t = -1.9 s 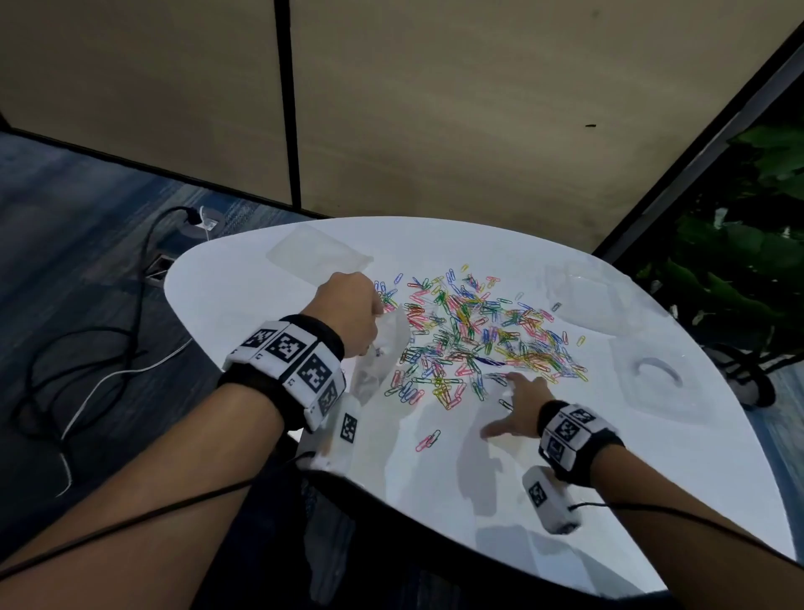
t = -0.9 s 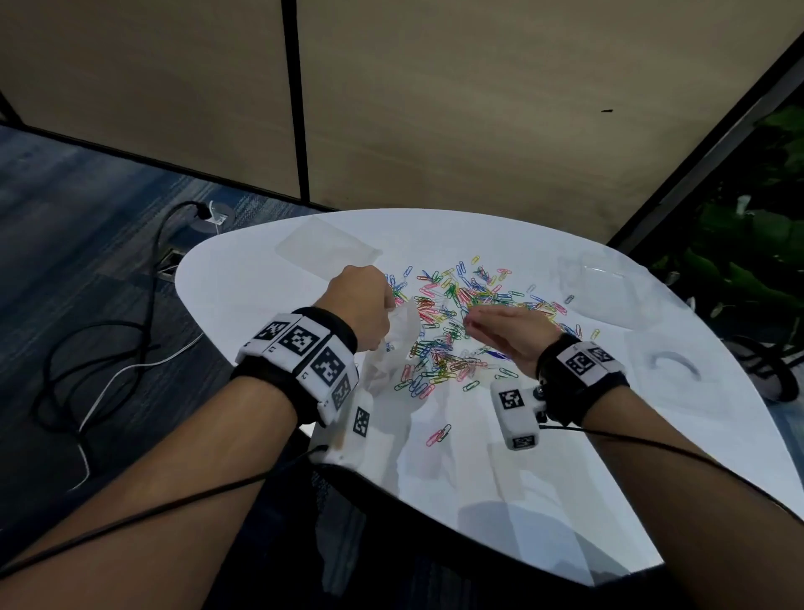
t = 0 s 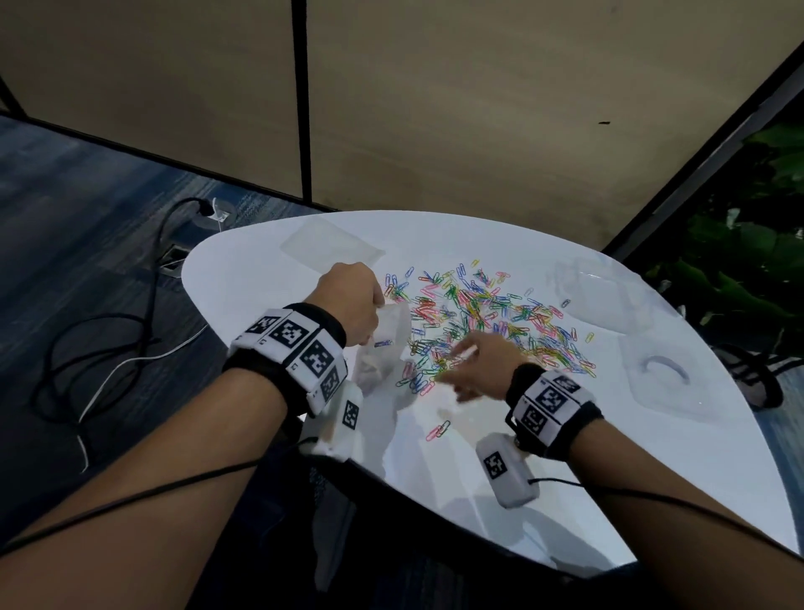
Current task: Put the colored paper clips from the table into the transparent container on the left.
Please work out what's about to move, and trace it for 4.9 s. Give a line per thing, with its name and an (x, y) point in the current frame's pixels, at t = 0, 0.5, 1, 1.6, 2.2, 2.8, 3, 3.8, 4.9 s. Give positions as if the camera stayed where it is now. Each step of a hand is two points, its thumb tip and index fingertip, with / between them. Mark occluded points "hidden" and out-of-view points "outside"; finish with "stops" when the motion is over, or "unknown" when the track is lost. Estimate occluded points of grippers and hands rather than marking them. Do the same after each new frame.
small clear plastic bag: (383, 345) (367, 340) (370, 341) (375, 359) (377, 363) (378, 341) (377, 342) (379, 340) (335, 322)
bunch of colored paper clips: hidden hidden (449, 350) (396, 321) hidden hidden hidden hidden hidden
bunch of colored paper clips: hidden hidden hidden hidden hidden (458, 363) (451, 361) (445, 300) hidden
left hand: (365, 310)/(378, 305) (347, 312)/(362, 304) (351, 308)/(365, 304) (376, 312)/(392, 312) (376, 314)/(398, 328) (357, 307)/(375, 304) (358, 308)/(375, 303) (360, 303)/(377, 303) (309, 296)/(328, 285)
right hand: (438, 378)/(450, 359) (435, 368)/(449, 338) (452, 344)/(452, 352) (400, 329)/(395, 320) (402, 334)/(387, 339) (474, 402)/(485, 360) (443, 378)/(448, 346) (452, 299)/(447, 295) (373, 359)/(362, 328)

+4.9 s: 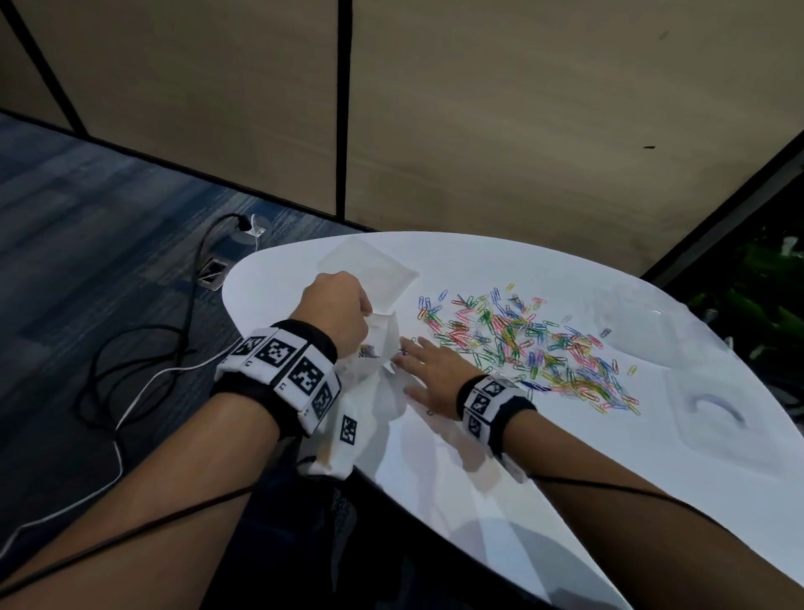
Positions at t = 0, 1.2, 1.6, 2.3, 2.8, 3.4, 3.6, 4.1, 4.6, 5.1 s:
small clear plastic bag: (373, 348) (401, 377) (402, 378) (403, 358) (399, 359) (410, 359) (414, 361) (398, 378) (403, 356) (406, 358)
bunch of colored paper clips: hidden hidden hidden (462, 396) (442, 378) (478, 326) (436, 320) hidden hidden hidden
left hand: (348, 321)/(367, 310) (407, 337)/(418, 337) (405, 342)/(422, 338) (383, 336)/(398, 327) (380, 339)/(392, 330) (391, 344)/(402, 333) (396, 337)/(410, 331) (397, 342)/(410, 329) (381, 333)/(395, 324) (388, 338)/(400, 326)
right hand: (406, 384)/(395, 352) (421, 340)/(414, 346) (426, 350)/(412, 349) (476, 438)/(499, 394) (454, 384)/(443, 366) (478, 333)/(476, 331) (444, 321)/(437, 318) (424, 357)/(408, 354) (445, 367)/(439, 347) (471, 393)/(452, 369)

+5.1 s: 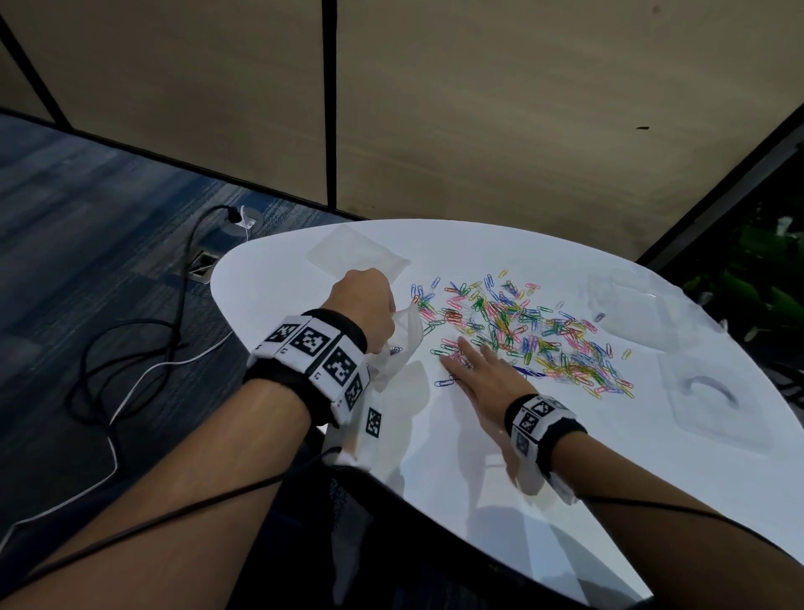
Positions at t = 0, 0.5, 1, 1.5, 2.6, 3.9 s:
small clear plastic bag: (397, 346) (403, 346) (400, 362) (395, 367) (398, 348) (433, 348)
bunch of colored paper clips: hidden (494, 348) (422, 329) hidden hidden hidden
left hand: (378, 325)/(390, 313) (381, 328)/(396, 322) (394, 329)/(407, 323) (395, 328)/(409, 319) (377, 321)/(395, 316) (418, 327)/(427, 320)
right hand: (464, 380)/(446, 356) (493, 355)/(489, 349) (426, 343)/(421, 327) (413, 350)/(404, 347) (506, 383)/(490, 352) (482, 324)/(469, 320)

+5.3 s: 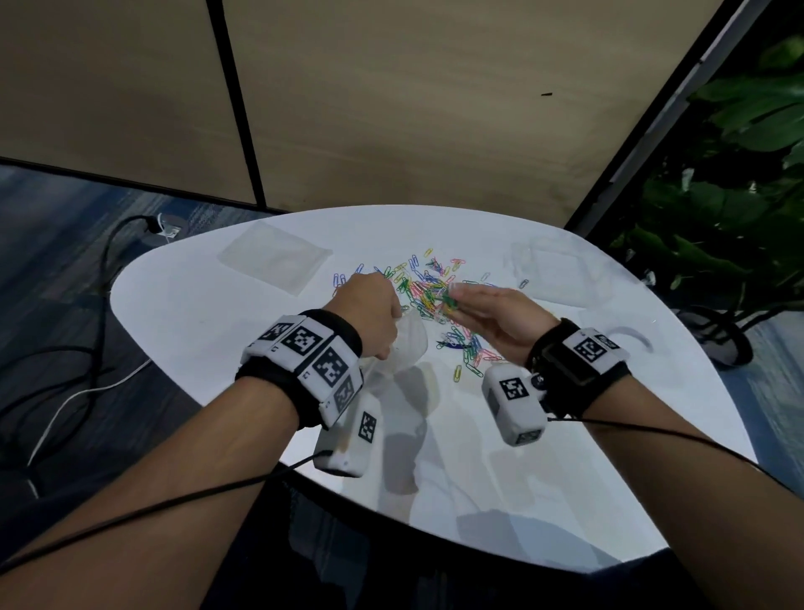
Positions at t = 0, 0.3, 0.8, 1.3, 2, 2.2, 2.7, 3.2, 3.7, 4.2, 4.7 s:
small clear plastic bag: (402, 348) (421, 367) (419, 350) (391, 350) (399, 347) (408, 349) (401, 344) (379, 339) (378, 340) (393, 344) (395, 359)
bunch of colored paper clips: (448, 299) (428, 327) hidden hidden hidden hidden hidden hidden hidden hidden hidden
bunch of colored paper clips: hidden hidden hidden (458, 339) (475, 302) (426, 310) hidden hidden hidden hidden hidden
bunch of colored paper clips: hidden hidden hidden hidden hidden hidden hidden (455, 320) (466, 320) (405, 302) hidden
left hand: (386, 333)/(398, 315) (413, 325)/(425, 319) (400, 316)/(416, 310) (365, 309)/(380, 302) (383, 304)/(393, 303) (395, 306)/(406, 311) (380, 305)/(396, 305) (361, 301)/(375, 299) (360, 303)/(375, 300) (383, 305)/(395, 306) (393, 307)/(412, 309)
right hand: (456, 293)/(447, 291) (430, 339)/(430, 330) (499, 333)/(492, 323) (464, 352)/(464, 316) (476, 294)/(472, 293) (428, 301)/(425, 298) (464, 309)/(453, 295) (450, 336)/(461, 310) (464, 320)/(464, 326) (415, 297)/(407, 297) (418, 327)/(399, 330)

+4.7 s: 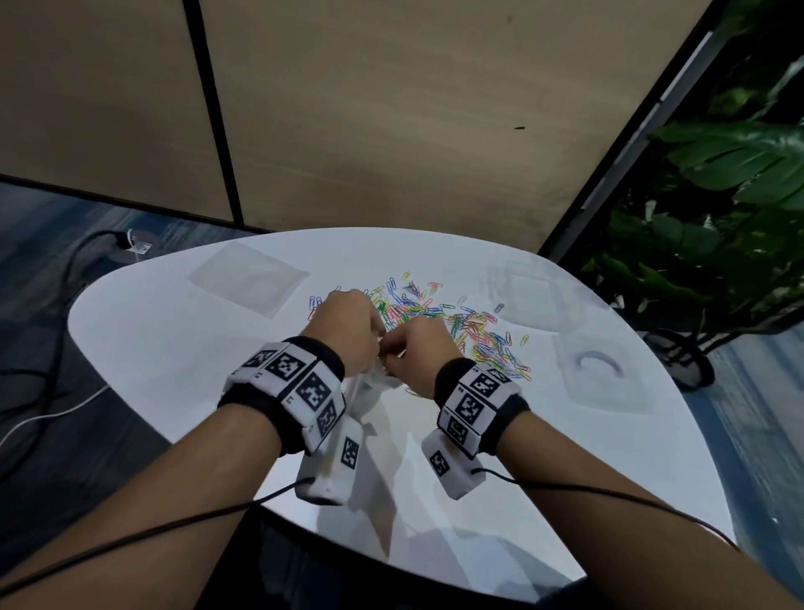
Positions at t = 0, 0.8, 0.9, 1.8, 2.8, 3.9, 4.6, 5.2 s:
small clear plastic bag: (369, 387) (384, 371) (383, 370) (375, 381) (384, 366) (387, 381) (380, 378) (391, 365)
bunch of colored paper clips: hidden hidden hidden hidden (471, 327) (400, 347) hidden hidden
right hand: (394, 355)/(374, 357) (488, 359)/(476, 362) (490, 359)/(480, 365) (392, 346)/(387, 343) (477, 321)/(481, 305) (409, 349)/(401, 344) (398, 357)/(384, 350) (461, 339)/(473, 321)

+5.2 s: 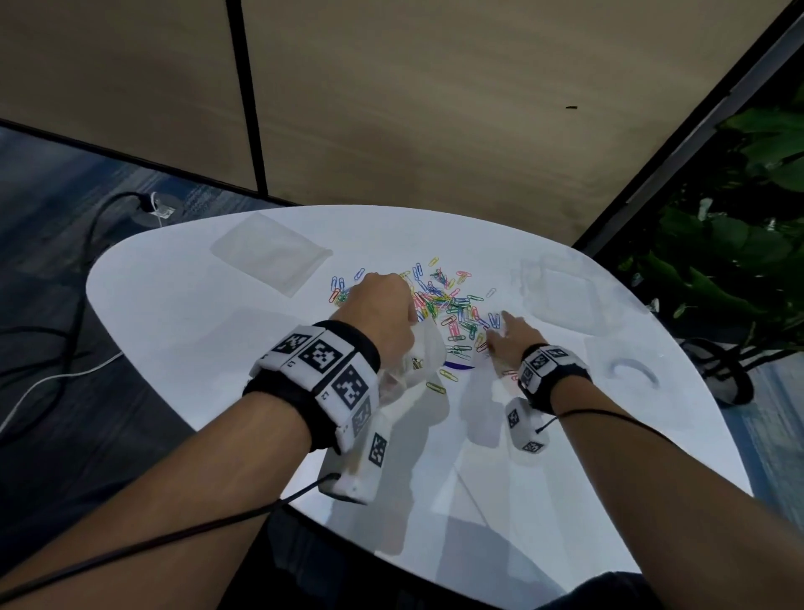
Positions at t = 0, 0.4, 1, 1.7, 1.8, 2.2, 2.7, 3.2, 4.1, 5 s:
small clear plastic bag: (417, 360) (415, 360) (410, 370) (397, 373) (395, 374) (396, 352) (387, 352) (389, 353) (352, 353) (352, 352)
bunch of colored paper clips: hidden hidden hidden hidden hidden hidden (474, 340) (433, 304) hidden hidden
bunch of colored paper clips: hidden hidden hidden hidden hidden hidden hidden hidden (513, 369) (452, 305)
left hand: (399, 319)/(413, 320) (394, 317)/(412, 316) (409, 324)/(415, 320) (396, 320)/(412, 319) (395, 318)/(411, 319) (378, 311)/(394, 309) (371, 312)/(386, 311) (365, 311)/(377, 314) (336, 309)/(352, 311) (340, 307)/(356, 311)
right hand: (487, 333)/(501, 315) (489, 335)/(483, 333) (433, 326)/(419, 322) (419, 341)/(399, 348) (415, 346)/(395, 353) (511, 389)/(520, 348) (486, 347)/(477, 354) (441, 302)/(433, 299) (515, 409)/(528, 367) (452, 312)/(452, 307)

